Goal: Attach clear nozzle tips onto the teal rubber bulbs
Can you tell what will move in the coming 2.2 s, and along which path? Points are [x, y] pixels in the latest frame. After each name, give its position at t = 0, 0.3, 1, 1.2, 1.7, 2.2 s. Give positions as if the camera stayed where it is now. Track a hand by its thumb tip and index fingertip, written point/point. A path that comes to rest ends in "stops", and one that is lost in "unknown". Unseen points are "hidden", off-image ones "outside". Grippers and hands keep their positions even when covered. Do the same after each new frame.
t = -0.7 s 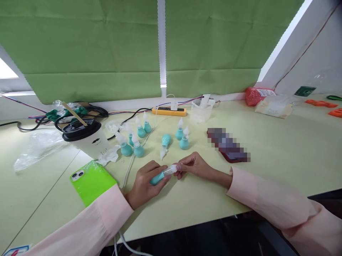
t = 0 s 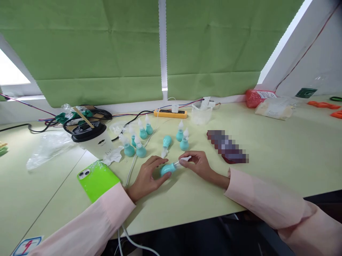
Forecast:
teal bulb with clear nozzle: [172, 167] [196, 146] [198, 137] [198, 137] [195, 138] [194, 127]
teal bulb with clear nozzle: [167, 144] [167, 144] [158, 139] [156, 134] [174, 125] [174, 128]
teal bulb with clear nozzle: [184, 143] [184, 143] [184, 143] [184, 143] [185, 142] [188, 128]
teal bulb with clear nozzle: [180, 134] [180, 134] [180, 134] [180, 134] [180, 134] [185, 127]
left hand: [169, 172]/[170, 162] [164, 160]/[161, 148] [158, 130]/[160, 126] [155, 125]/[159, 122] [177, 121]/[180, 112] [173, 124]/[174, 117]
right hand: [179, 162]/[179, 161] [197, 137]/[200, 141] [187, 139]/[196, 121] [184, 142]/[189, 131] [185, 139]/[187, 140] [186, 126]/[186, 125]

